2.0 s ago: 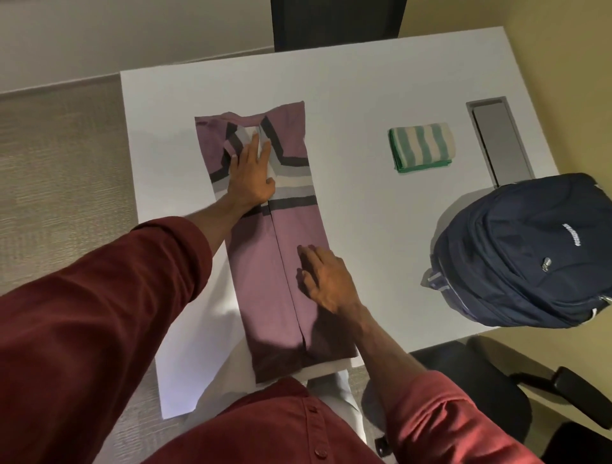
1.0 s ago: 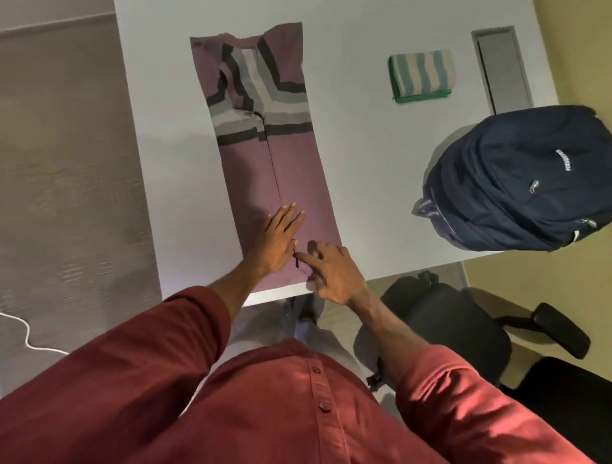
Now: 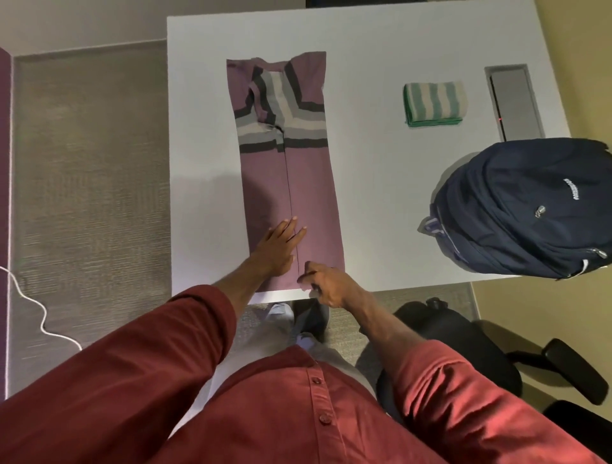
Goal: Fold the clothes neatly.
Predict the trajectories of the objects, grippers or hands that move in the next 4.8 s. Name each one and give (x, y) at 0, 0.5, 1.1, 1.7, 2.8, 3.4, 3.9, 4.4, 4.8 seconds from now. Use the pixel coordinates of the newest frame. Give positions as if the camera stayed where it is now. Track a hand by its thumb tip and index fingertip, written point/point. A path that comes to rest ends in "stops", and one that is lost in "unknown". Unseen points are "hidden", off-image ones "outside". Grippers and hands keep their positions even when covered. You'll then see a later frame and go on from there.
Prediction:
purple striped t-shirt: (287, 172) (286, 171) (287, 175) (287, 175) (285, 156) (285, 150) (286, 153) (284, 156) (283, 159)
left hand: (294, 258)/(303, 226) (289, 257)/(302, 225) (295, 255)/(304, 228) (293, 186)/(298, 155) (299, 54)/(292, 61) (291, 51)/(281, 55) (321, 60)/(321, 30) (263, 69)/(258, 65) (259, 71)/(253, 71)
right hand: (313, 293)/(300, 280) (303, 286)/(293, 275) (324, 275)/(312, 263) (311, 183)/(317, 158) (324, 68)/(316, 56) (327, 49)/(328, 46) (298, 112)/(309, 95) (294, 112)/(306, 96) (266, 126)/(268, 104)

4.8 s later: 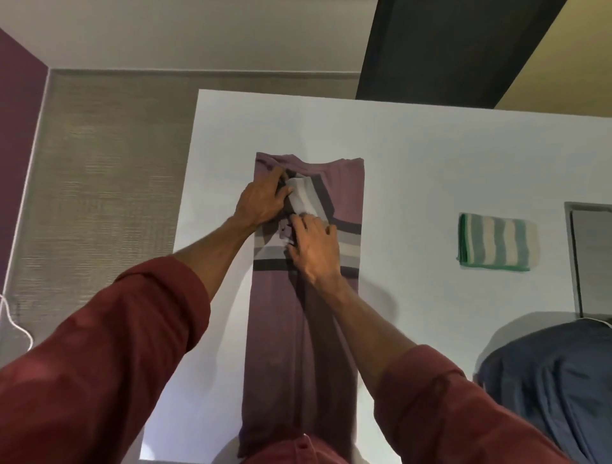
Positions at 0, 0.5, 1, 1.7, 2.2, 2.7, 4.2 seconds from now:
purple striped t-shirt: (302, 292) (301, 292) (300, 295) (301, 305) (300, 318) (299, 329) (297, 342)
left hand: (291, 184)/(284, 180) (274, 191)/(273, 175) (302, 236)/(301, 200) (289, 322)/(284, 289) (283, 420)/(278, 385) (265, 458)/(269, 425) outside/(271, 432)
right hand: (288, 246)/(295, 221) (292, 260)/(290, 242) (306, 283)/(325, 254) (303, 348)/(313, 317) (308, 431)/(313, 391) (316, 460)/(314, 434) outside/(310, 443)

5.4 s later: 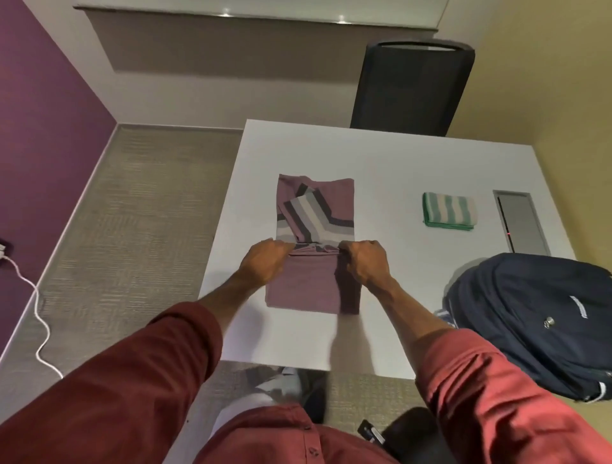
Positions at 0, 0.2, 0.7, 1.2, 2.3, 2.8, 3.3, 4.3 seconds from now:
purple striped t-shirt: (315, 245) (314, 234) (314, 221) (316, 217) (315, 217) (316, 226) (317, 237) (316, 241)
left hand: (288, 257)/(294, 246) (287, 224)/(289, 219) (282, 203)/(293, 188) (290, 182)/(296, 178) (312, 221)/(310, 203) (309, 246)/(305, 227) (304, 278)/(304, 254) (288, 289)/(307, 270)
right hand: (349, 256)/(344, 252) (344, 232)/(338, 224) (349, 202)/(339, 189) (345, 182)/(335, 178) (320, 222)/(325, 205) (322, 242)/(331, 224) (320, 269)/(327, 246) (328, 306)/(323, 281)

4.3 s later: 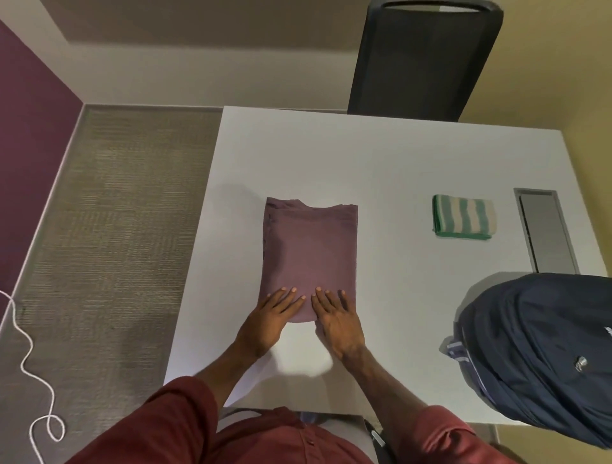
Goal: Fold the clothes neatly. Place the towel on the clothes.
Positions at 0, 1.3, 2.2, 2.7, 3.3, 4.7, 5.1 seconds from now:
purple striped t-shirt: (309, 260) (312, 235) (311, 235) (311, 236) (320, 251) stops
left hand: (278, 318)/(299, 296) (279, 208)/(274, 207) (304, 237)/(299, 214) (298, 232)/(292, 207) (306, 247)/(301, 222) (329, 242)/(325, 218) (426, 218)/(428, 198)
right hand: (324, 337)/(318, 307) (354, 219)/(347, 217) (312, 232)/(318, 211) (315, 228)/(330, 205) (327, 246)/(341, 223) (363, 235)/(365, 214) (460, 216)/(468, 202)

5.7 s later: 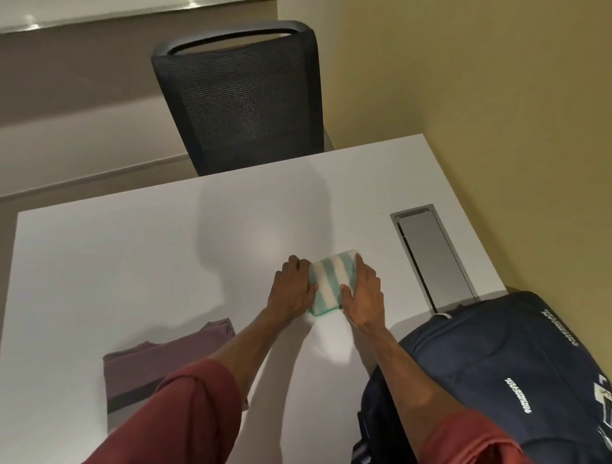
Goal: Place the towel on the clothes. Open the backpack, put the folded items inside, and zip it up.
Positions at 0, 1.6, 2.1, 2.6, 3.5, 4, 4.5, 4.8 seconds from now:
green and white striped towel: (333, 282) (165, 386) (165, 386) (146, 392) stops
navy blue backpack: (502, 383) (502, 383) (502, 383) (502, 383) (502, 383) (502, 383) (453, 369) (452, 373)
left hand: (315, 281)/(305, 271) (125, 398)/(117, 374) (154, 401)/(133, 368) (108, 412)/(112, 375) (226, 434)/(223, 390) (414, 457)/(419, 412) outside/(475, 459) outside
right hand: (343, 282)/(360, 259) (180, 384)/(194, 351) (171, 394)/(191, 353) (157, 397)/(174, 360) (282, 435)/(298, 397) outside/(543, 459) outside outside

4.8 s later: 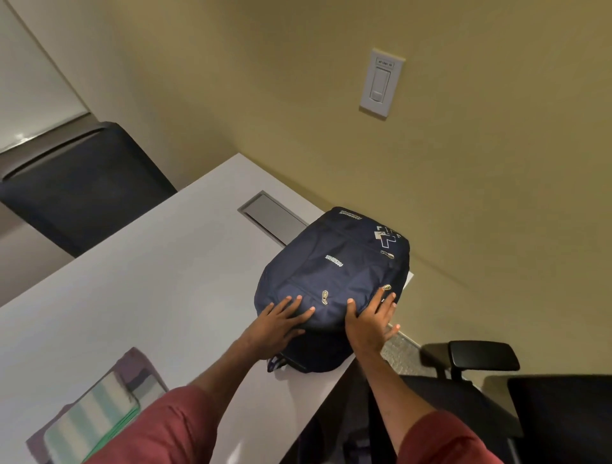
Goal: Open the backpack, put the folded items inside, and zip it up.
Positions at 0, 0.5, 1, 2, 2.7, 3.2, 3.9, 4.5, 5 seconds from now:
navy blue backpack: (332, 285) (328, 295) (305, 322) (258, 346) (247, 335) (245, 338) stops
left hand: (305, 329)/(312, 306) (292, 345)/(302, 322) (258, 397)/(266, 375) (230, 446)/(233, 404) (230, 419)/(228, 385) (229, 424)/(235, 391) (224, 435)/(232, 395) (209, 438)/(217, 399) outside/(187, 430)
right hand: (348, 304)/(379, 293) (344, 315)/(376, 303) (310, 345)/(347, 329) (277, 357)/(300, 332) (313, 343)/(312, 331) (311, 346)/(309, 343) (315, 365)/(312, 371) (260, 428)/(256, 437) (212, 443)/(235, 451)

